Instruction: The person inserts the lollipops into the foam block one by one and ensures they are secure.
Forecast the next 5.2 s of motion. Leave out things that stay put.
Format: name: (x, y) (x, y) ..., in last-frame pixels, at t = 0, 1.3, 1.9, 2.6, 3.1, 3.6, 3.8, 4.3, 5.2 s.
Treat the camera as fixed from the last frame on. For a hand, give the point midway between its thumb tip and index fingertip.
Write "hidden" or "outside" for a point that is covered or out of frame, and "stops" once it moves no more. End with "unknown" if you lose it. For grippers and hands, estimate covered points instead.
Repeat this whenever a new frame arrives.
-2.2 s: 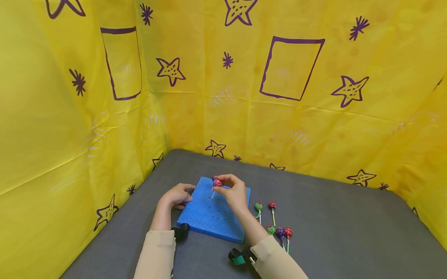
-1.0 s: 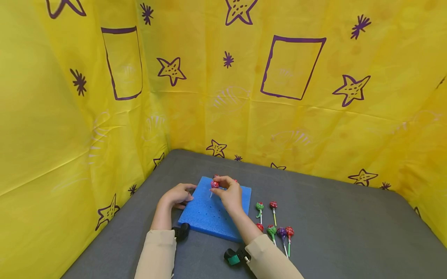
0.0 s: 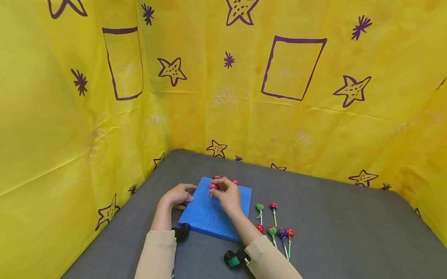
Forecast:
right hand: (208, 187) (225, 180) (263, 185) (282, 203) (280, 205) (275, 205) (275, 205) stops

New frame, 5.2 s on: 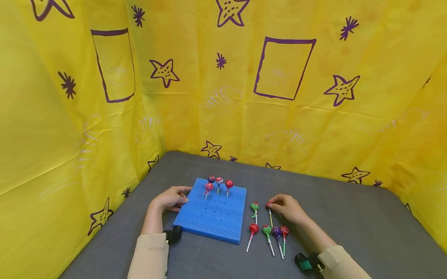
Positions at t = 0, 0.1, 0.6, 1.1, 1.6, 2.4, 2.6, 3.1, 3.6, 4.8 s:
red lollipop with yellow stick: (269, 208) (269, 209) (269, 208) (271, 202) (268, 190) (247, 183) (239, 183) (225, 186) (221, 189) (220, 190)
right hand: (267, 206) (266, 206) (266, 207) (268, 201) (266, 187) (244, 181) (236, 182) (222, 184) (218, 188) (216, 190)

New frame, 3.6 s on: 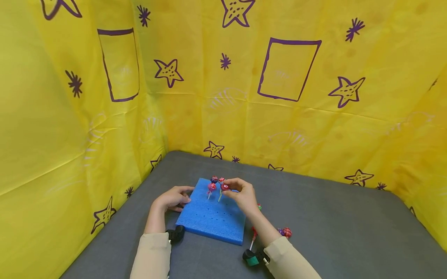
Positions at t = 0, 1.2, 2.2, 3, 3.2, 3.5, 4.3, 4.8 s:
right hand: (221, 188) (218, 191) (218, 190) (232, 185) (239, 183) (248, 185) (253, 202) (253, 208)

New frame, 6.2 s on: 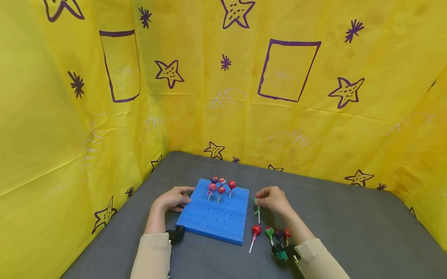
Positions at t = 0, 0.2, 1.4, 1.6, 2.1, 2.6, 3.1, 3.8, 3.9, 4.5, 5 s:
green lollipop: (257, 205) (257, 202) (248, 189) (245, 188) (237, 189) (232, 190) (230, 191) (230, 192) stops
right hand: (254, 202) (254, 200) (246, 186) (242, 186) (235, 187) (230, 188) (228, 189) (227, 192) (227, 192) (226, 193) (230, 191)

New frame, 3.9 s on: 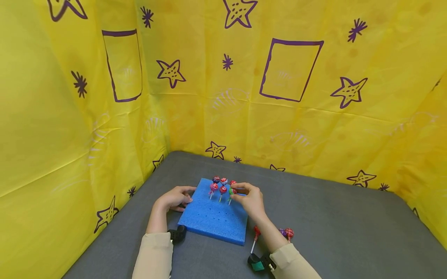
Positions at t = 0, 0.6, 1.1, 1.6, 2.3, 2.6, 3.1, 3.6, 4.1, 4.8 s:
right hand: (228, 192) (228, 193) (232, 191) (245, 190) (269, 197) (278, 201) (286, 212) (288, 224) (288, 230) (287, 234)

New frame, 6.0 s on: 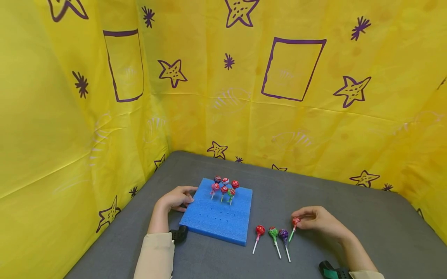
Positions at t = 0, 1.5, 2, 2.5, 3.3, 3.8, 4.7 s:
red lollipop with green stick: (295, 224) (275, 198) (260, 197) (246, 196) (226, 196) (217, 199) (214, 201)
right hand: (294, 223) (274, 196) (258, 194) (243, 193) (222, 195) (212, 199) (209, 199)

